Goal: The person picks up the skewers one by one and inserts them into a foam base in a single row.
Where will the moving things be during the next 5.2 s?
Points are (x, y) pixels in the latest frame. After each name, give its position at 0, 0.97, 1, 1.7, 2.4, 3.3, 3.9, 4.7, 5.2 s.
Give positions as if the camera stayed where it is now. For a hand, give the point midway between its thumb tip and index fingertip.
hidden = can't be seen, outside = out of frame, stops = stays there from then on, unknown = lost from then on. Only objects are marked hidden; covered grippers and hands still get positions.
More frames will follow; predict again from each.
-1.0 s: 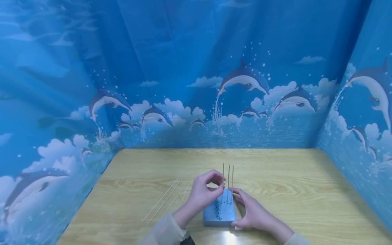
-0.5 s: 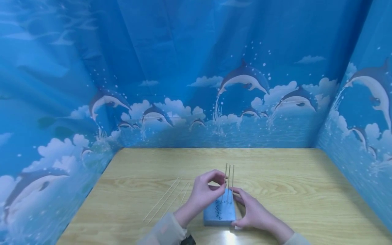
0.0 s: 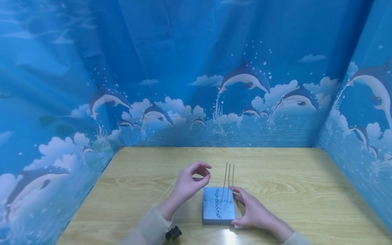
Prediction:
thin wooden skewer: (161, 198) (161, 198) (161, 198) (161, 198) (161, 198) (161, 198) (161, 198) (158, 185) (163, 177)
left hand: (210, 174) (168, 173) (168, 174) (163, 187) (164, 191) (164, 193) (163, 193) (161, 180) (164, 172)

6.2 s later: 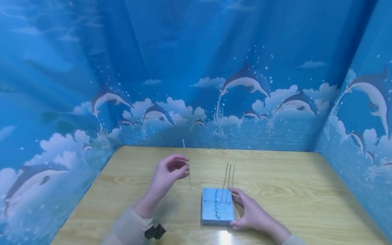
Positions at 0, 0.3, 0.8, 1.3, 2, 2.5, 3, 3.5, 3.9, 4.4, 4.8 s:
thin wooden skewer: (187, 165) (199, 169) (214, 175) (217, 178) (219, 180) stops
left hand: (187, 165) (199, 168) (214, 175) (218, 178) (220, 181) (220, 182) stops

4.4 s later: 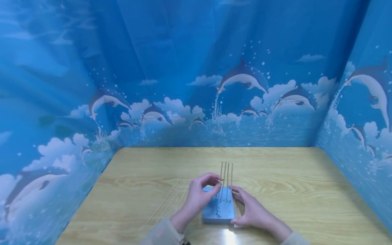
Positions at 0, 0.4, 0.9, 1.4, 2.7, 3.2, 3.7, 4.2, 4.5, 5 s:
left hand: (222, 182) (222, 182) (221, 182) (206, 177) (168, 178) (167, 185) (170, 189) (170, 193) stops

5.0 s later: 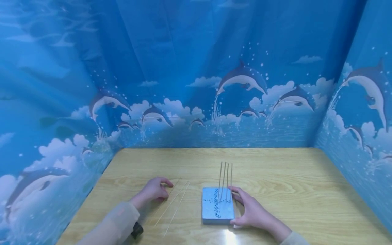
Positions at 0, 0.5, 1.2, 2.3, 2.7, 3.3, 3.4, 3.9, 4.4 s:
thin wooden skewer: (164, 201) (165, 197) (172, 182) (202, 168) (206, 173) (212, 177) (213, 178) (214, 179) (216, 180)
left hand: (168, 193) (168, 191) (175, 174) (202, 164) (207, 169) (213, 174) (213, 175) (214, 177) (216, 178)

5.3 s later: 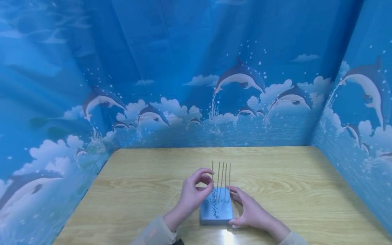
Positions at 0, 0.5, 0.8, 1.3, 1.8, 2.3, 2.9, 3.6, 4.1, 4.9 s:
left hand: (213, 179) (214, 179) (215, 179) (207, 176) (186, 170) (173, 179) (169, 189) (172, 194) stops

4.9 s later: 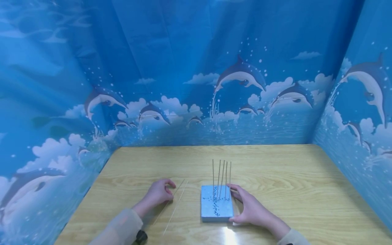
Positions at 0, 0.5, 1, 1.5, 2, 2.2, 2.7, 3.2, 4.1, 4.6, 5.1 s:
thin wooden skewer: (170, 201) (168, 201) (167, 196) (174, 179) (181, 173) (185, 173) (196, 174) (204, 176) (208, 178) stops
left hand: (173, 193) (173, 191) (170, 181) (172, 172) (179, 167) (184, 167) (196, 170) (205, 173) (209, 176) stops

